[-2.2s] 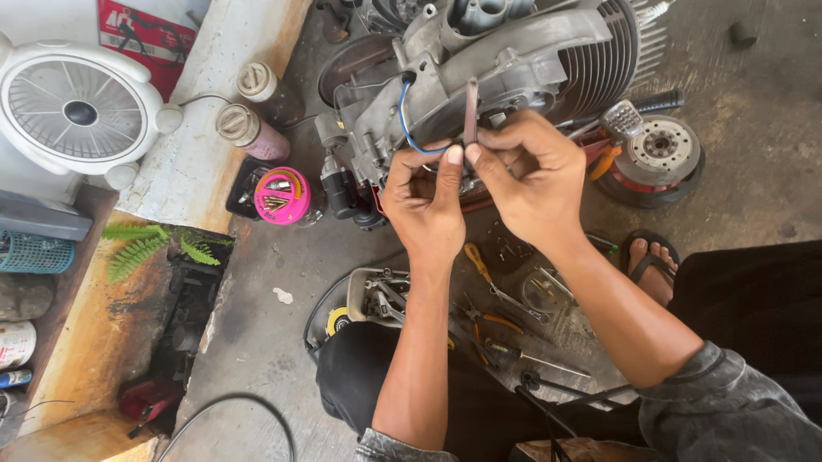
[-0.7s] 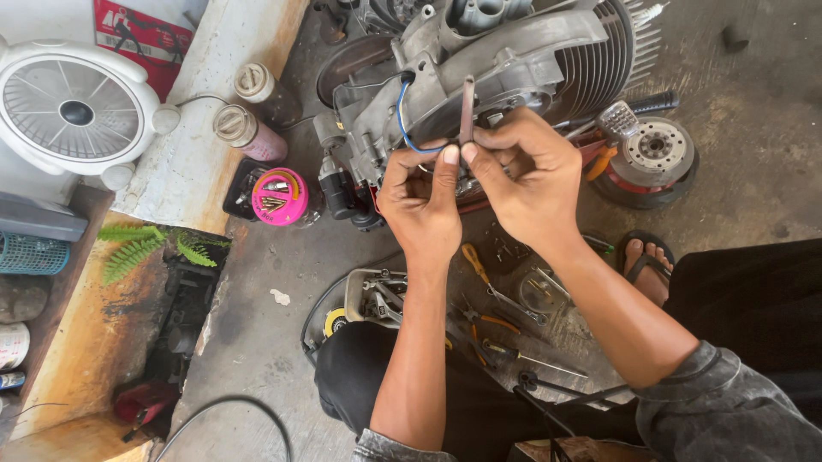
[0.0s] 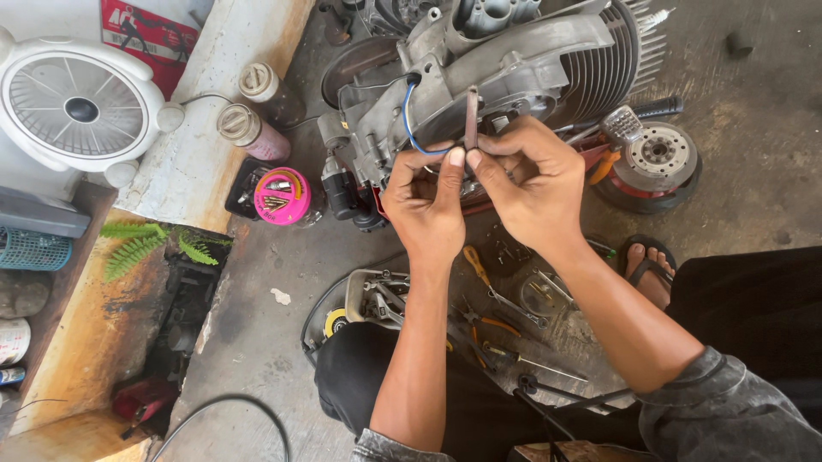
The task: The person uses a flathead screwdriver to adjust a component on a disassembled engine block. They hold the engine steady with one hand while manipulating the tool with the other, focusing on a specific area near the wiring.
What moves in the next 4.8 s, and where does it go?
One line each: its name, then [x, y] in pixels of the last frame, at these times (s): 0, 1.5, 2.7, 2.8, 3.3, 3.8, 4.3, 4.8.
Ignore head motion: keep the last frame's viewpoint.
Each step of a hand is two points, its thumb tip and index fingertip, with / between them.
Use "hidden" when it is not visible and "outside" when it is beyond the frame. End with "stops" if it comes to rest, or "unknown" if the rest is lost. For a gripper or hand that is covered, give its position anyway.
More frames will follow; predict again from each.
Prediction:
narrow flat metal file: [471, 121] [472, 114] [475, 116] [475, 112] [476, 114] [473, 116] [474, 113] [501, 112]
right hand: [474, 152]/[483, 153] [474, 147]/[485, 145] [475, 147]/[484, 146] [476, 146]/[484, 144] [476, 145]/[486, 144] [476, 144]/[481, 146] [477, 145]/[482, 145] [500, 144]/[507, 144]

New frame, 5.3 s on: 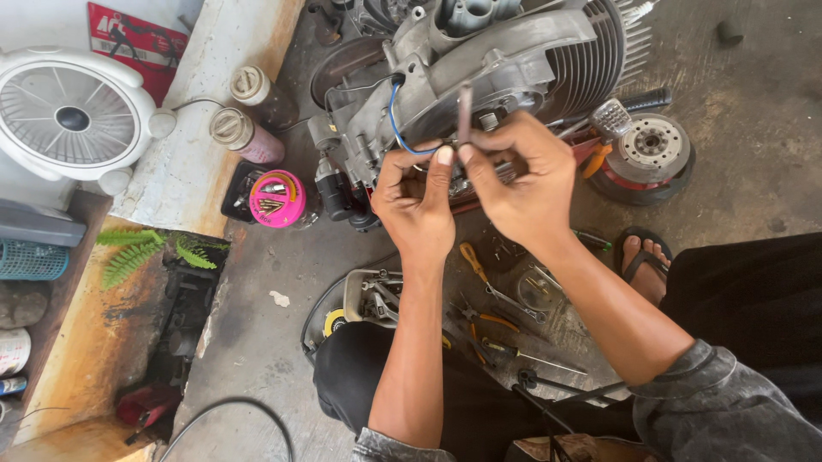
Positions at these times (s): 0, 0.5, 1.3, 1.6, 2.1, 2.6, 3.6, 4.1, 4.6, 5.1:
narrow flat metal file: [464, 117] [462, 119] [475, 110] [478, 105] [483, 105] [469, 107] [476, 121] [457, 112] stops
right hand: [464, 146]/[475, 143] [463, 149]/[473, 149] [475, 142]/[484, 141] [477, 139]/[485, 137] [491, 144]/[473, 144] [463, 145]/[456, 150] [478, 154]/[484, 135] [462, 148]/[472, 137] stops

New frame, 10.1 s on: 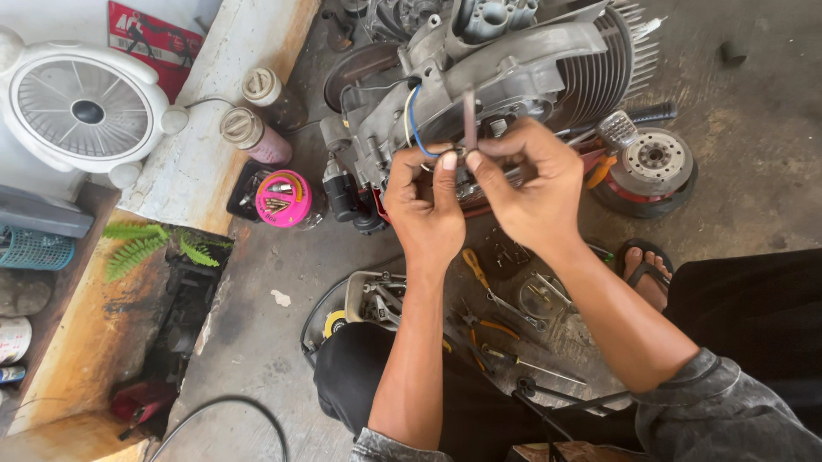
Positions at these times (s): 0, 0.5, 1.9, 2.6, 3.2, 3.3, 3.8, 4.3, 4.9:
narrow flat metal file: [470, 122] [466, 134] [509, 117] [482, 125] [489, 131] [494, 140] [509, 149] [516, 162] [508, 145]
blue and white wires: [411, 124] [409, 121] [410, 124] [415, 123] [380, 118] stops
black wire with brass terminal: [357, 87] [357, 87] [357, 87] [357, 87] [357, 87] [355, 83] [351, 92] [406, 134] [430, 135]
left hand: [447, 153]/[447, 145] [444, 154]/[445, 146] [443, 155]/[446, 148] [449, 163]/[450, 161] [342, 142]/[363, 142] [335, 136]/[342, 137] [332, 122]/[329, 105] [423, 167]/[415, 151] [460, 172]/[459, 160]
right hand: [470, 153]/[481, 152] [469, 164]/[479, 165] [508, 147]/[524, 134] [473, 153]/[469, 158] [508, 150]/[491, 149] [514, 152]/[497, 150] [525, 160]/[507, 157] [519, 171]/[526, 135] [509, 167]/[511, 147]

